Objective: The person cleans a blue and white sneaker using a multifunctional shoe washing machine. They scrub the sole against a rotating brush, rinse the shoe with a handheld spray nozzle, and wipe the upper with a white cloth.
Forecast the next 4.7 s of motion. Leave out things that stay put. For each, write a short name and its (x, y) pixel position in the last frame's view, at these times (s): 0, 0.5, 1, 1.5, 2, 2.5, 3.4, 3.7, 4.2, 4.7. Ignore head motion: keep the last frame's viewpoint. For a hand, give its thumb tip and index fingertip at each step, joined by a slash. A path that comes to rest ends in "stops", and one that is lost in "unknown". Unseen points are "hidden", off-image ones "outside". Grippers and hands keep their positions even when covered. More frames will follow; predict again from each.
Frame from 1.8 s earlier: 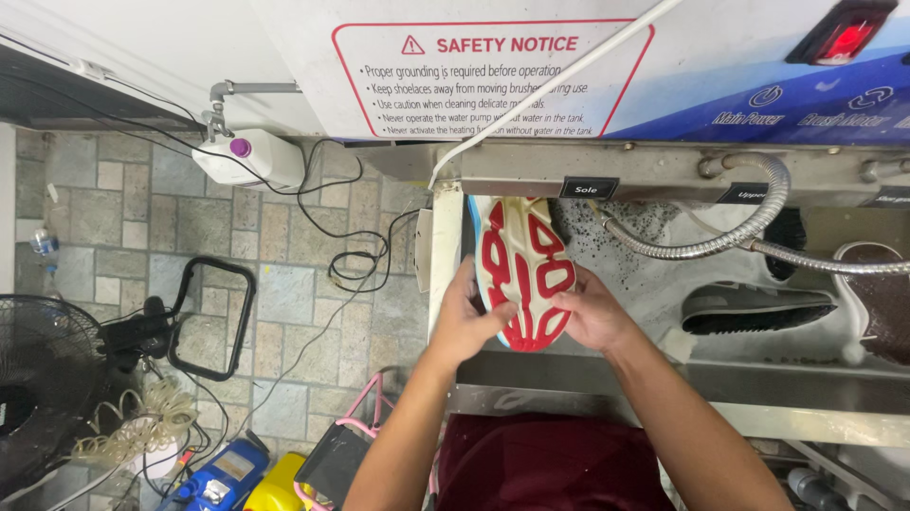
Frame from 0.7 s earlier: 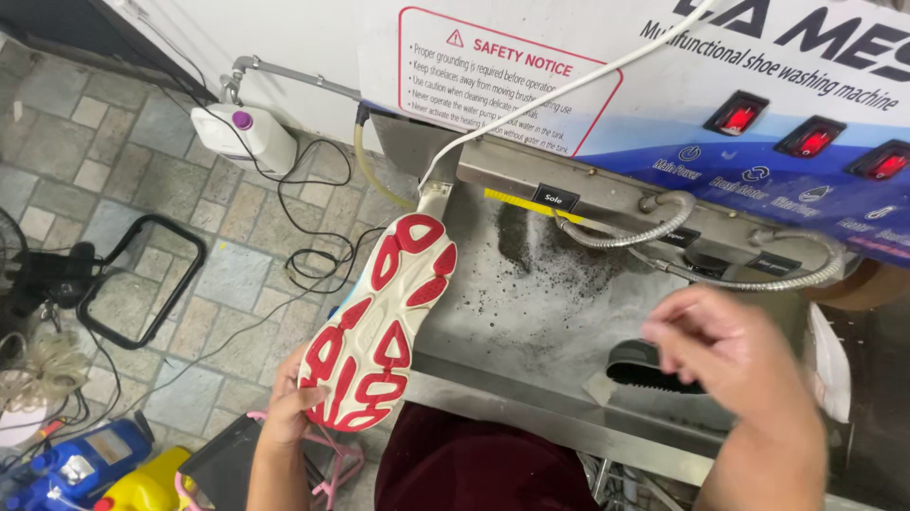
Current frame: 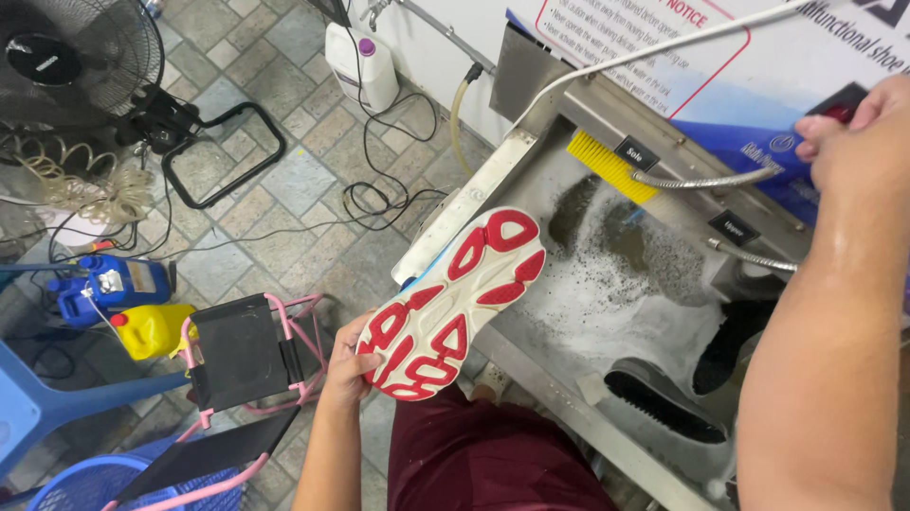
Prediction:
blue and white sneaker with red sole: (452, 305) (439, 270) (459, 273) (398, 268) (289, 277) (327, 239) (405, 230) stops
blue spray gun with white bottle: hidden hidden hidden outside outside (456, 241) (549, 293) (547, 288) (527, 301) (488, 324)
left hand: (377, 360)/(395, 315) (401, 352)/(413, 318) (385, 288)/(407, 222) (365, 332)/(319, 273) (299, 344)/(222, 315) (327, 308)/(254, 274) (385, 288)/(344, 240) (387, 288)/(345, 239) (385, 286)/(346, 237) (381, 283)/(346, 236)
right hand: (816, 129)/(848, 129) (449, 279)/(470, 245) (467, 289)/(441, 230) outside outside (463, 288)/(457, 260) (544, 337)/(550, 336) (542, 332)/(547, 327) (531, 344)/(537, 337) (500, 365)/(501, 332)

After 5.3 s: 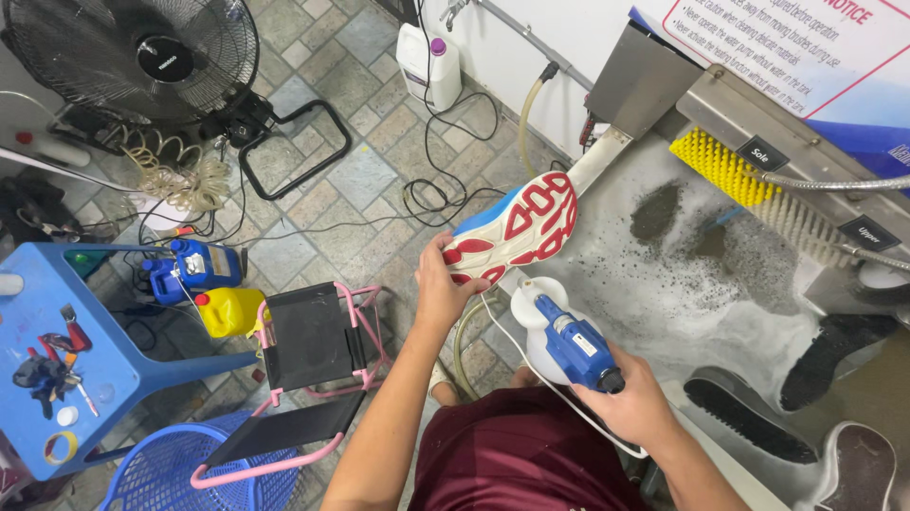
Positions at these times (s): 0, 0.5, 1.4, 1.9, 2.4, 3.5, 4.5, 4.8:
blue spray gun with white bottle: (567, 341) (565, 340) (589, 336) (593, 343) (587, 343) (591, 352) (586, 346) (583, 349)
left hand: (487, 286)/(447, 237) (479, 280)/(448, 234) (487, 285)/(463, 235) (492, 295)/(484, 234) (492, 299)/(482, 236) (494, 298)/(488, 234) (491, 294)/(482, 231) (490, 295)/(480, 231)
right hand: (575, 382)/(579, 338) (574, 386)/(579, 343) (586, 378)/(597, 354) (586, 380)/(596, 354) (583, 384)/(594, 351) (583, 389)/(591, 360) (589, 391)/(602, 361) (587, 398)/(601, 364)

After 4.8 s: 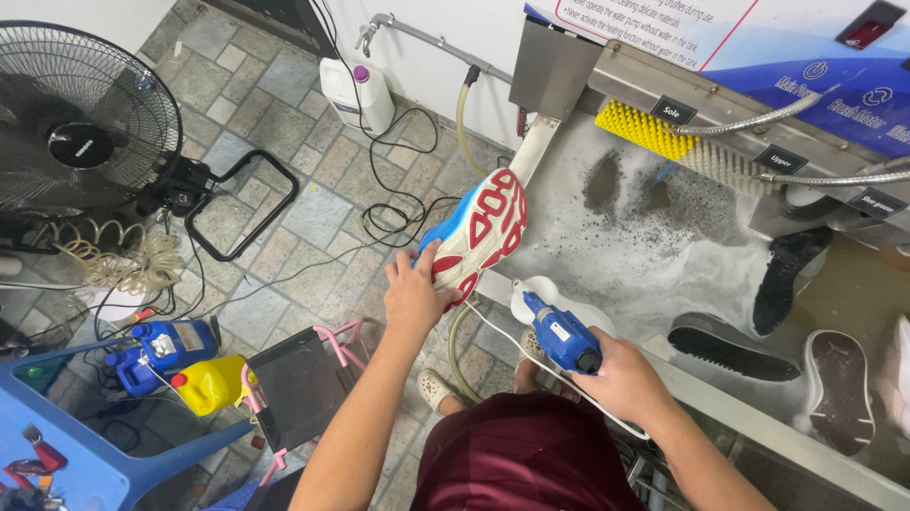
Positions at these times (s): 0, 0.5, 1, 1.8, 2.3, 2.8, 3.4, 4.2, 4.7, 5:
blue and white sneaker with red sole: (476, 234) (476, 235) (468, 235) (452, 190) (457, 224) (493, 246) (508, 242) (519, 237) stops
blue spray gun with white bottle: (557, 329) (553, 335) (561, 328) (589, 329) (598, 330) (602, 328) (600, 326) (602, 312) stops
left hand: (460, 301)/(435, 242) (460, 300)/(436, 241) (473, 240)/(433, 223) (413, 207)/(419, 196) (437, 278)/(428, 257) (467, 277)/(433, 266) (491, 256)/(462, 232) (486, 245)/(477, 234) (478, 243)/(475, 233) (475, 243)/(474, 234)
right hand: (573, 375)/(578, 339) (570, 378)/(576, 345) (574, 373)/(581, 334) (581, 370)/(586, 365) (586, 370)/(590, 371) (588, 366)/(592, 364) (587, 365)/(591, 363) (588, 351)/(593, 354) (587, 353)/(592, 354) (587, 353)/(593, 345)

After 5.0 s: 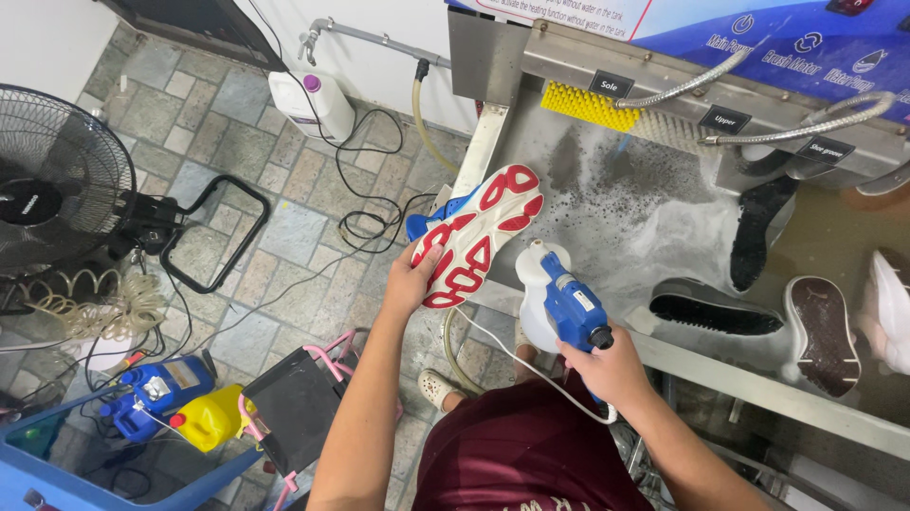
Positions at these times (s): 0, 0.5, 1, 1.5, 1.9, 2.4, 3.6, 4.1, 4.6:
blue spray gun with white bottle: (567, 302) (568, 304) (562, 313) (565, 313) (570, 315) (566, 311) (583, 300) stops
right hand: (561, 342)/(567, 333) (567, 349)/(572, 341) (568, 357)/(567, 330) (569, 354)/(572, 324) (577, 361)/(578, 329) (573, 356)/(576, 319) (581, 343)/(589, 333) stops

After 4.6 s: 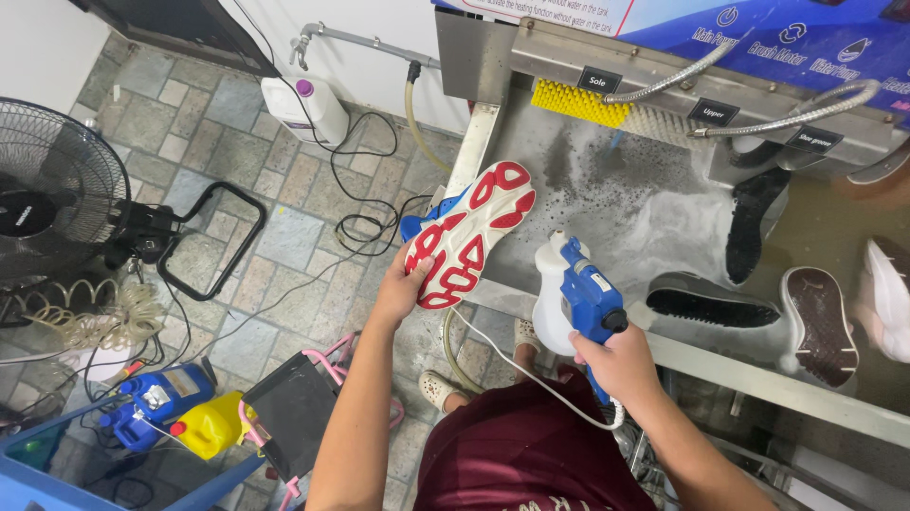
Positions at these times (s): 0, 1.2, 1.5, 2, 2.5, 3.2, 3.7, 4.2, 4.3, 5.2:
blue and white sneaker with red sole: (468, 234) (462, 225) (461, 225) (463, 225) (468, 237) (468, 241) (463, 235) (462, 230) (464, 224) (492, 200)
blue spray gun with white bottle: (580, 295) (546, 326) (544, 325) (540, 328) (566, 319) (565, 327) (551, 324) (545, 326) (544, 327) (556, 323)
left hand: (430, 258)/(424, 237) (406, 248)/(417, 238) (405, 248)/(418, 238) (407, 248)/(419, 240) (439, 269)/(419, 236) (425, 279)/(417, 252) (411, 270)/(415, 250) (406, 265)/(417, 248) (408, 259)/(419, 242) (459, 231)/(459, 212)
right hand: (573, 336)/(581, 332) (565, 365)/(566, 342) (564, 365)/(566, 341) (562, 363)/(564, 341) (577, 363)/(577, 325) (579, 370)/(577, 330) (566, 366)/(565, 339) (561, 364)/(562, 339) (559, 366)/(563, 339) (572, 365)/(574, 338)

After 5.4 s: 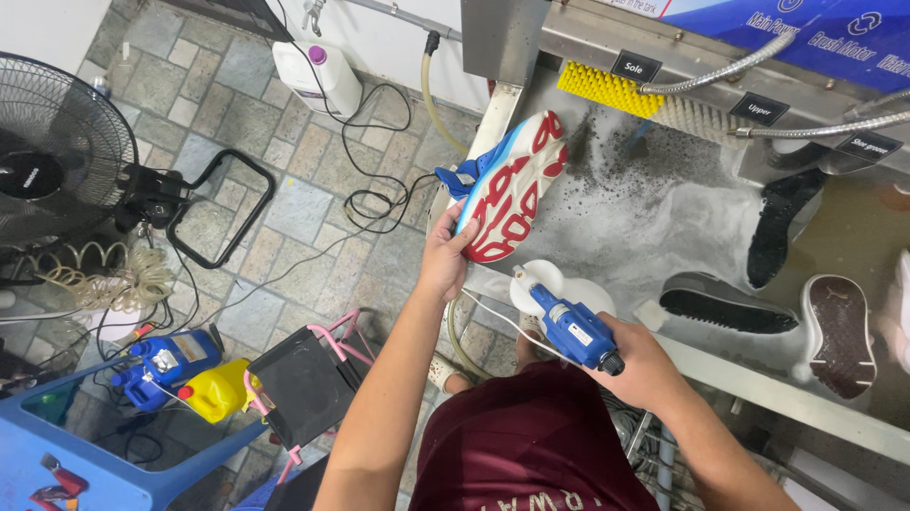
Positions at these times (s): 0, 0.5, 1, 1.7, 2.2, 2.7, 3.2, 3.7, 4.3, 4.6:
blue and white sneaker with red sole: (508, 187) (508, 187) (481, 221) (341, 230) (378, 170) (445, 189) (456, 231) (468, 249) (466, 246) (482, 233)
blue spray gun with white bottle: (567, 321) (563, 322) (612, 274) outside hidden hidden hidden hidden hidden outside
small white cleaning cloth: (651, 314) (651, 314) (651, 314) (651, 314) (651, 314) (651, 314) hidden hidden (612, 243) (602, 235)
left hand: (475, 220)/(474, 199) (475, 219)/(475, 199) (420, 248)/(418, 226) (330, 312)/(307, 320) (317, 241)/(295, 234) (362, 216)/(346, 205) (424, 309)/(401, 287) (446, 328)/(424, 292) (460, 306)/(421, 286) (470, 294)/(436, 280)
right hand: (579, 361)/(589, 340) (576, 360)/(583, 338) (611, 319)/(613, 307) outside unknown

